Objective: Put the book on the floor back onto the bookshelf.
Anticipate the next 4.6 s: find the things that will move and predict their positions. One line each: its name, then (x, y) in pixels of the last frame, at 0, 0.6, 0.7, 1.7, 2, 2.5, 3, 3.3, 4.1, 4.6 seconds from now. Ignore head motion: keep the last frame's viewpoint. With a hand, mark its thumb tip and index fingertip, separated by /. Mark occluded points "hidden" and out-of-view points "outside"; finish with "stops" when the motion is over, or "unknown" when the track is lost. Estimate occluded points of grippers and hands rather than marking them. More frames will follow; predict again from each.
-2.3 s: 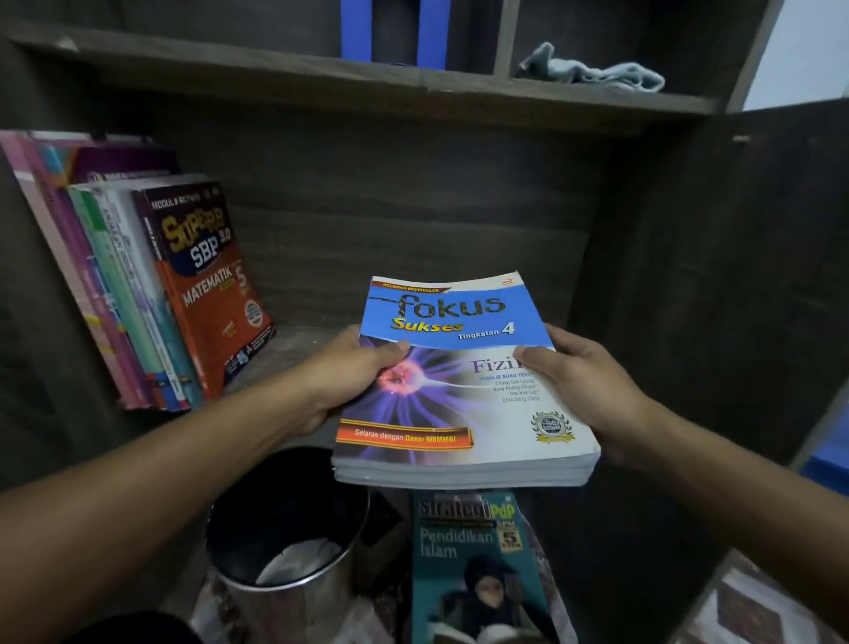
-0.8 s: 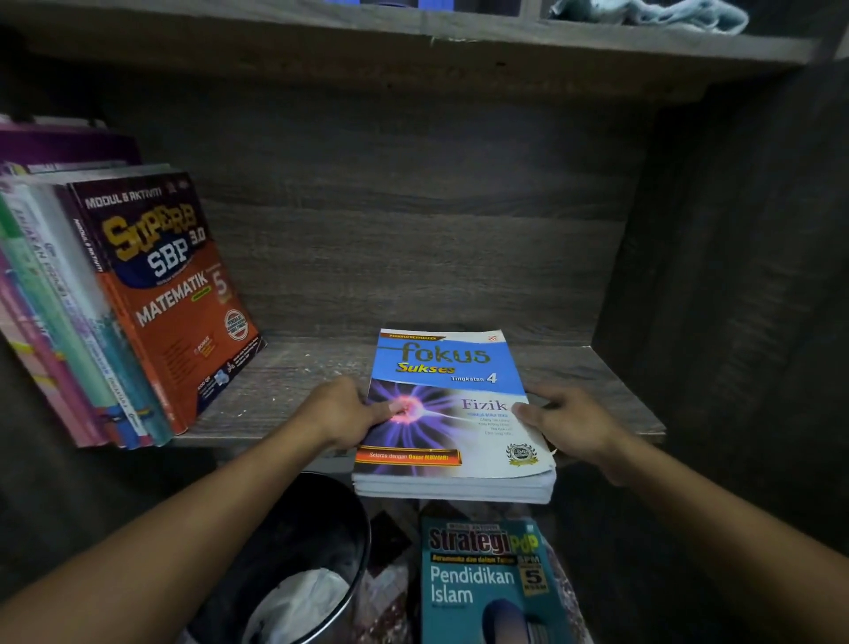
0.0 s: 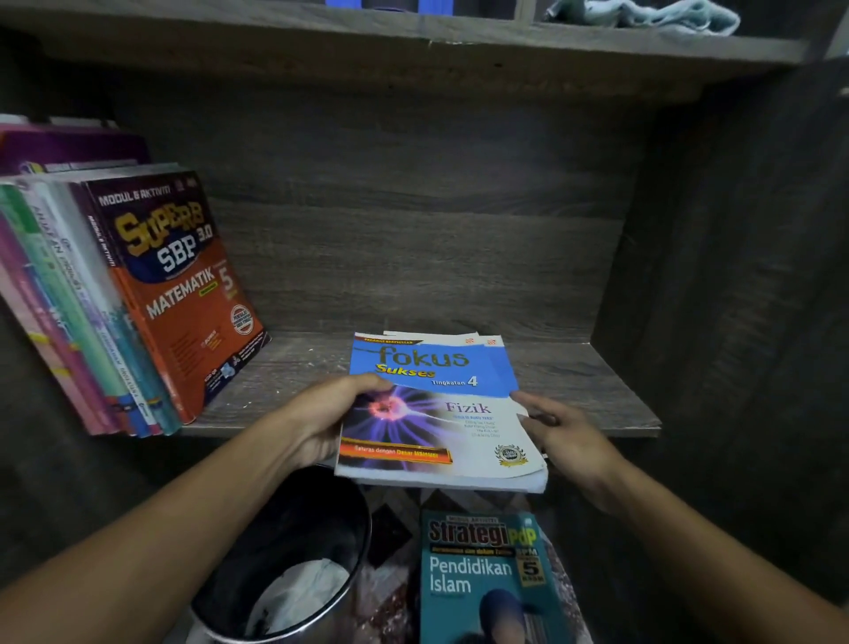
blue and white Fizik book: (438, 405) (363, 324) (309, 293) (182, 297) (192, 292) (194, 280) stops
blue and white Biologi book: (435, 335) (467, 431) (456, 414) (450, 405) stops
Ekonomi Malaysia book: hidden hidden hidden hidden hidden hidden hidden hidden (447, 488) (451, 458)
left hand: (390, 396)/(396, 399) (324, 328)/(335, 294) (283, 307)/(287, 268) (180, 385)/(149, 391) (183, 363)/(155, 374) (323, 392)/(299, 423) (407, 430)/(383, 443) (389, 423)/(374, 432) (422, 405)/(385, 418) (416, 423)/(391, 422)

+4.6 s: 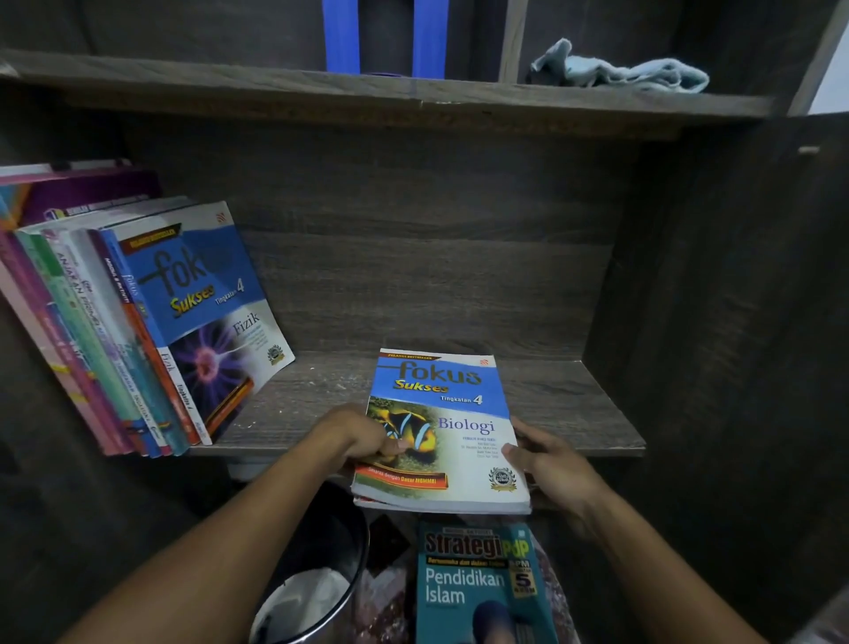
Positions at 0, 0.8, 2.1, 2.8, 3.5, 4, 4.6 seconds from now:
blue and white Biologi book: (439, 425) (335, 312) (221, 324) (199, 328) stops
Ekonomi Malaysia book: (444, 478) (448, 436) (439, 432) (442, 431) (439, 398) (331, 324) (228, 324)
left hand: (411, 444)/(387, 443) (303, 342)/(302, 304) (266, 417)/(220, 445) (366, 437)/(352, 477) (406, 413)/(412, 395) (313, 398)/(308, 342) (239, 417)/(223, 364)
right hand: (505, 446)/(501, 415) (501, 452)/(495, 421) (498, 451)/(492, 416) (502, 454)/(495, 421) (489, 449)/(486, 430) (271, 316)/(301, 304) (210, 353)/(217, 282)

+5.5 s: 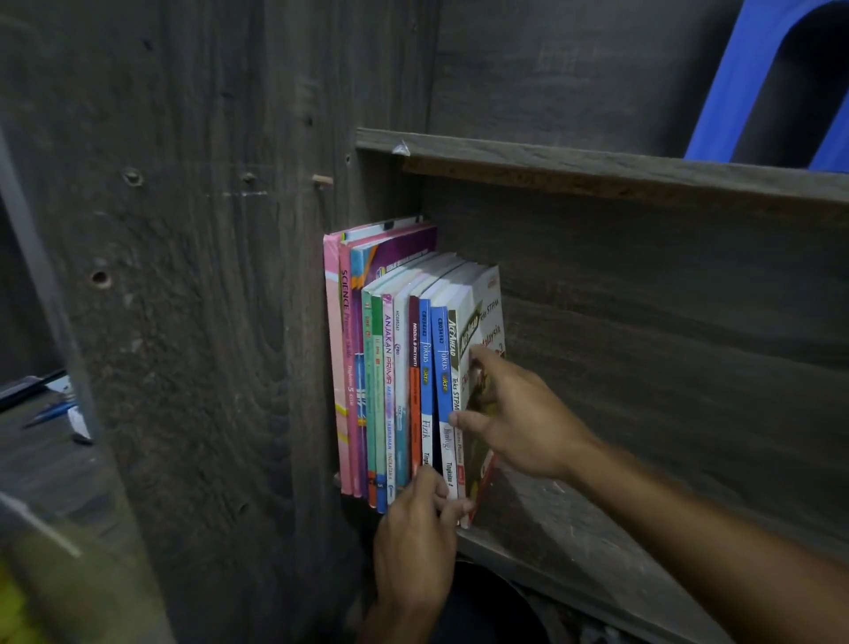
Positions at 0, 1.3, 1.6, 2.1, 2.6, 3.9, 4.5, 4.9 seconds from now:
Ekonomi Malaysia book: (478, 378) (468, 370) (466, 377) (468, 375) (463, 368) (472, 383) (461, 387) (461, 387)
left hand: (471, 498)/(449, 502) (463, 341)/(464, 267) (466, 345)/(467, 276) (480, 337)/(466, 276) (430, 364)/(445, 269) (446, 456)/(452, 357) outside/(599, 550) outside
right hand: (448, 412)/(454, 345) (437, 421)/(453, 369) (436, 461)/(444, 429) (436, 470)/(460, 415) (426, 418)/(441, 403) (465, 485)/(491, 369) outside/(703, 557) outside

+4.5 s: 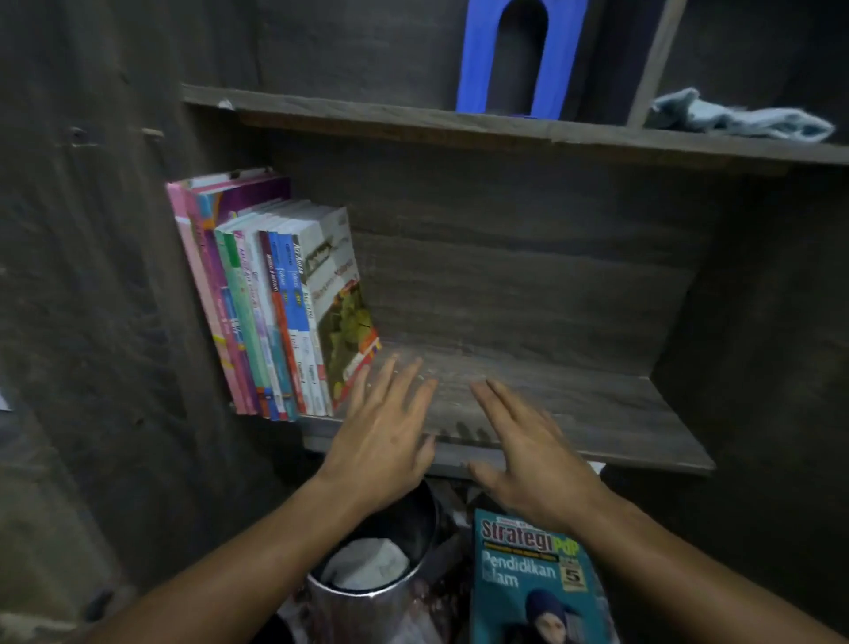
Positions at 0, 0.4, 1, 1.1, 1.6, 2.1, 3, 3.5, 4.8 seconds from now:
teal Pendidikan Islam book: (537, 591) (537, 591) (542, 608) (540, 610) (536, 612) (537, 614) (542, 610) (582, 627) (539, 393)
left hand: (428, 446)/(422, 389) (543, 520)/(534, 459) (530, 618)/(484, 562) (524, 612)/(474, 566) (514, 598)/(493, 609) (502, 600)/(513, 606) (503, 591)/(504, 589) (524, 590)/(531, 592) (509, 379)/(510, 386)
right hand: (461, 454)/(474, 370) (560, 527)/(577, 451) (569, 608)/(584, 585) (567, 613)/(584, 588) (557, 619)/(568, 606) (565, 633)/(559, 626) (582, 615)/(574, 610) (630, 633)/(616, 623) (575, 389)/(570, 402)

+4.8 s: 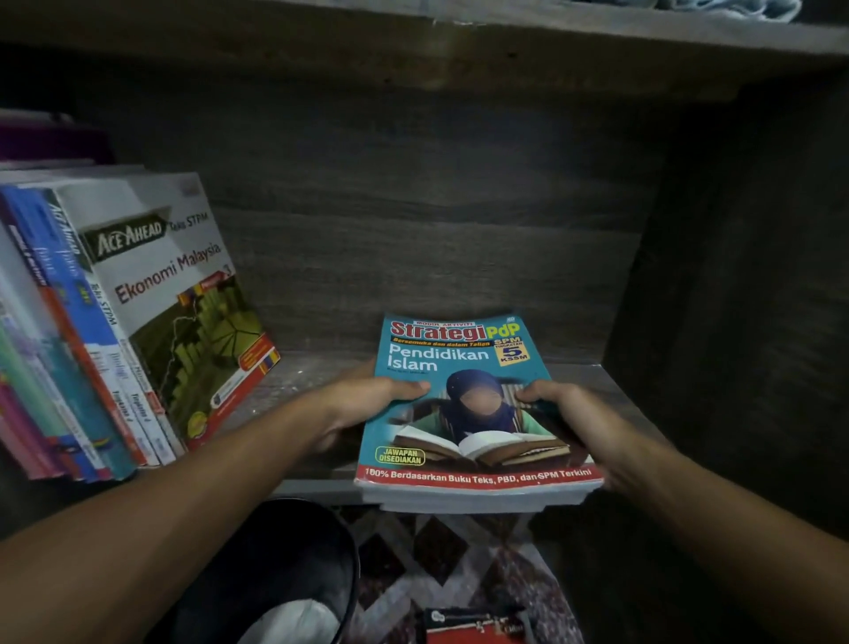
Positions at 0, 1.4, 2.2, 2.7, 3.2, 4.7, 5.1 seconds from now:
teal Pendidikan Islam book: (467, 401) (471, 405) (338, 287) (89, 282) (119, 305) (97, 301) (97, 301)
blue and white Kimia book: (478, 493) (497, 406) (497, 406) (497, 406) (497, 406) (466, 412) (466, 415)
left hand: (430, 385)/(433, 395) (414, 383)/(409, 381) (349, 287)/(343, 238) (149, 339)/(127, 266) (140, 327)/(112, 342) (448, 431)/(425, 430) (415, 443)/(408, 448)
right hand: (516, 390)/(512, 407) (528, 403)/(531, 385) (308, 403)/(359, 342) (162, 441)/(170, 328) (176, 430)/(182, 358) (530, 430)/(533, 381) (528, 393)/(517, 391)

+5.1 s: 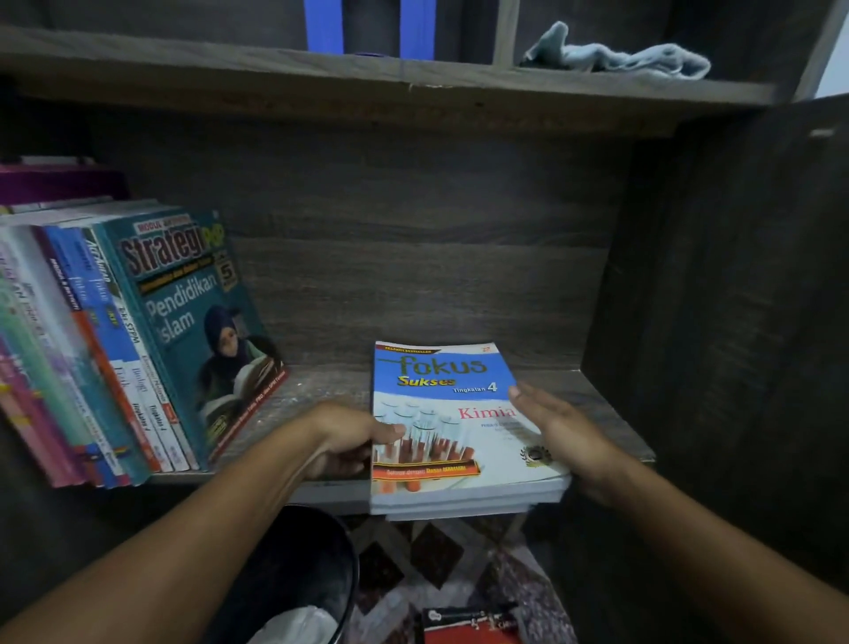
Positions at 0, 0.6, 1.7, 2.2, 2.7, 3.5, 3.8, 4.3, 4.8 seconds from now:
blue and white Kimia book: (454, 418) (411, 444) (215, 333) (215, 337) (211, 326) stops
blue and white Kimia book: (467, 502) (503, 417) (450, 425) (450, 427) (453, 426) (446, 422) (394, 397) (211, 292) (238, 347)
small book with cartoon deer cover: hidden hidden hidden hidden hidden (418, 501) (488, 448) (448, 441) (450, 440)
left hand: (406, 444)/(400, 449) (371, 381)/(380, 425) (207, 364)/(187, 346) (227, 428)/(181, 447) (264, 445)/(246, 455) (402, 424)/(414, 427) (359, 392)/(363, 381) (214, 359)/(196, 336) (238, 415)/(209, 424)
right hand: (507, 395)/(498, 394) (493, 430)/(495, 395) (491, 432)/(491, 400) (493, 434)/(490, 400) (494, 433)/(491, 401) (491, 433)/(491, 399) (502, 418)/(482, 405) (495, 443)/(485, 418) (493, 441)/(482, 415)

